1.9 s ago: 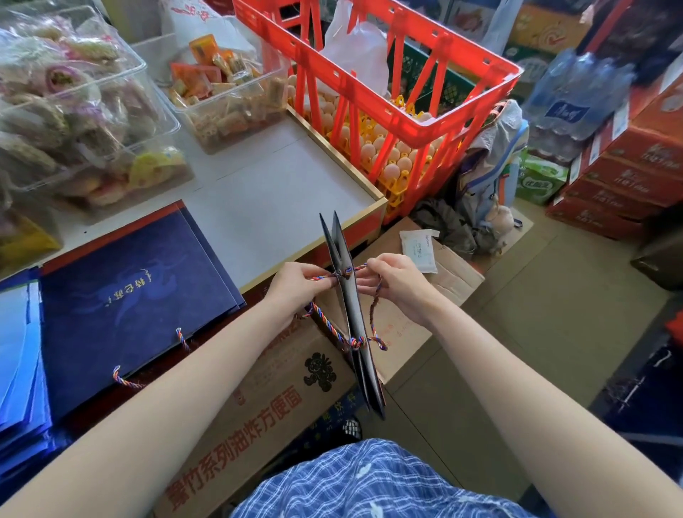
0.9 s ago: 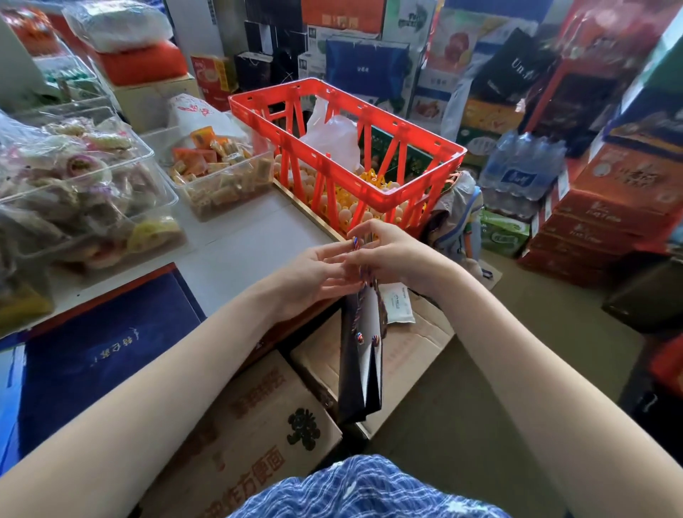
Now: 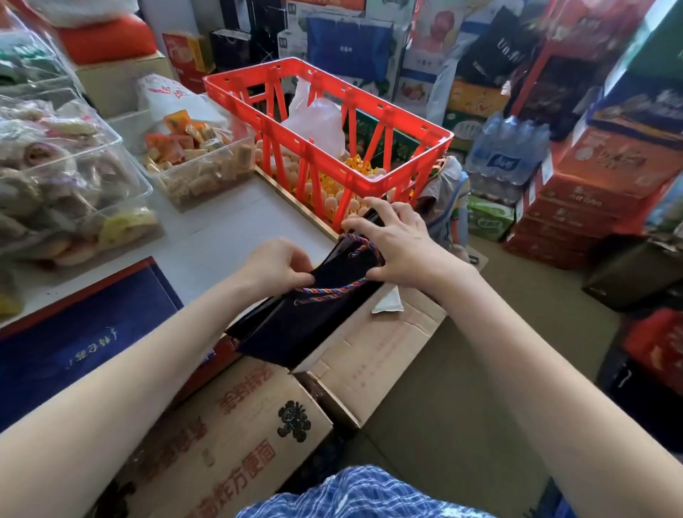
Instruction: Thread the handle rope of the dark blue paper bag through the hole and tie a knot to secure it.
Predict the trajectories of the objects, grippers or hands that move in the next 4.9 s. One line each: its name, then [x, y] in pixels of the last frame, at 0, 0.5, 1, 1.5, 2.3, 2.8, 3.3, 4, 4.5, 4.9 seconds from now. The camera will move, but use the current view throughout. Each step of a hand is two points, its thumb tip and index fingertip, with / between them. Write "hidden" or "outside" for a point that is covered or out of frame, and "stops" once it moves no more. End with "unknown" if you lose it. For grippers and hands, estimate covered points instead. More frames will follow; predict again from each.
dark blue paper bag with striped rope handles: [312, 304] [188, 263] [30, 383] [67, 384] [73, 369] [111, 347] [141, 326] [159, 334] [394, 359] [579, 413]
stack of dark blue paper bags: [85, 347] [85, 347] [85, 347] [85, 347] [87, 368] [122, 347] [148, 329] [165, 337] [392, 370] [591, 423]
left hand: [313, 274]/[311, 273] [169, 253]/[166, 220] [36, 427]/[51, 399] [101, 436]/[35, 435] [106, 446]/[25, 437] [137, 431]/[73, 407] [143, 403]/[82, 383] [141, 406]/[110, 394] [351, 393]/[319, 337] [537, 407]/[510, 361]
right hand: [369, 265]/[349, 224] [240, 170]/[237, 153] [163, 358]/[161, 346] [132, 412]/[183, 339] [156, 373]/[185, 335] [197, 344]/[221, 307] [228, 359]/[230, 300] [234, 346]/[259, 299] [435, 434]/[447, 422] [619, 488]/[625, 490]

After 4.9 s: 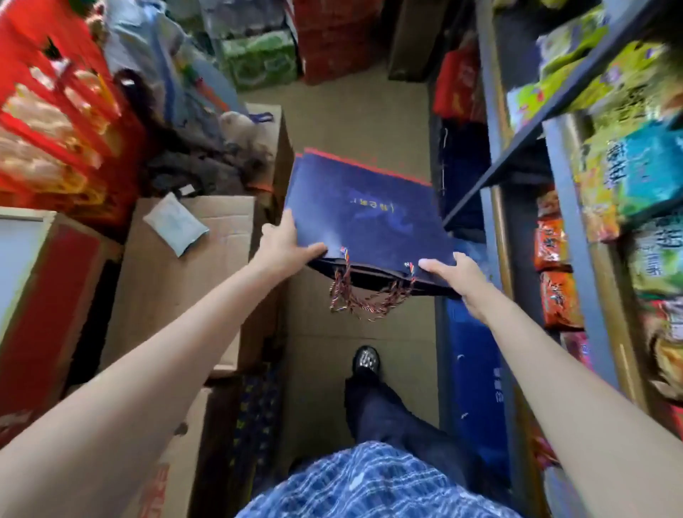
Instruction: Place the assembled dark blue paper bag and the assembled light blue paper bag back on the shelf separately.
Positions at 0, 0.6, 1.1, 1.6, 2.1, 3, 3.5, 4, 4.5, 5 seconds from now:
dark blue paper bag with striped rope handles: [368, 219] [392, 70] [457, 132] [466, 170] [467, 168] [463, 176] stops
stack of dark blue paper bags: [368, 226] [391, 70] [455, 132] [464, 171] [465, 170] [463, 179] stops
left hand: [329, 245]/[294, 215] [361, 82]/[355, 67] [436, 121]/[446, 108] [435, 174]/[442, 161] [430, 167]/[436, 161] [310, 122]/[315, 119] outside outside outside outside
right hand: [420, 257]/[431, 251] [406, 116]/[426, 128] [431, 165]/[458, 169] [432, 192]/[458, 186] [437, 197]/[463, 183] [355, 119]/[355, 107] [85, 412]/[76, 375] outside outside outside

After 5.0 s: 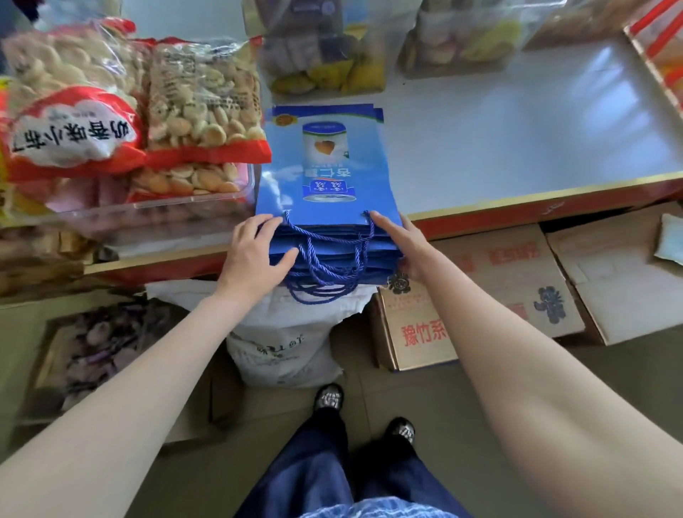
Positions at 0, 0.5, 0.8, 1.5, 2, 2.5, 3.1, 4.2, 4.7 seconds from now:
stack of light blue paper bags: [326, 187] [390, 222] [382, 206] [666, 347] outside outside outside outside outside
left hand: [295, 246]/[277, 218] [343, 243]/[317, 239] [332, 225]/[337, 217] [669, 323]/outside outside outside outside [680, 493]/outside outside
right hand: [365, 207]/[385, 209] [458, 257]/[472, 232] [450, 224]/[445, 203] outside outside outside outside [657, 503]/outside outside

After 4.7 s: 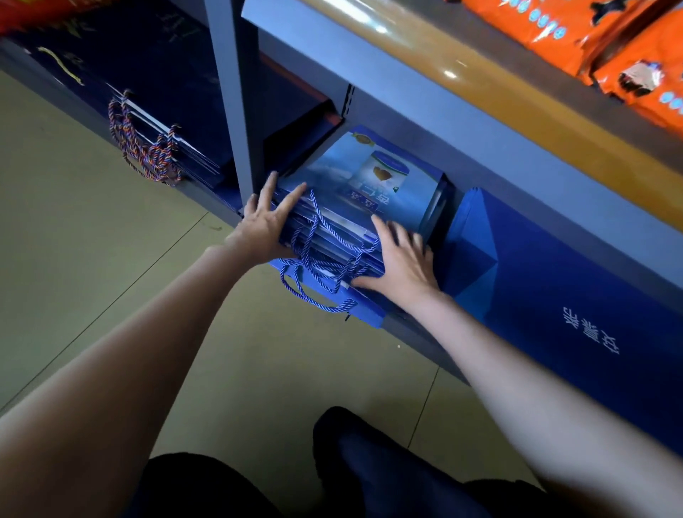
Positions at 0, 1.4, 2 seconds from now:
left hand: [293, 260]/[302, 186] [290, 251]/[283, 198] [304, 221]/[325, 165]
right hand: [349, 279]/[375, 211] [350, 310]/[352, 223] [370, 279]/[373, 224]

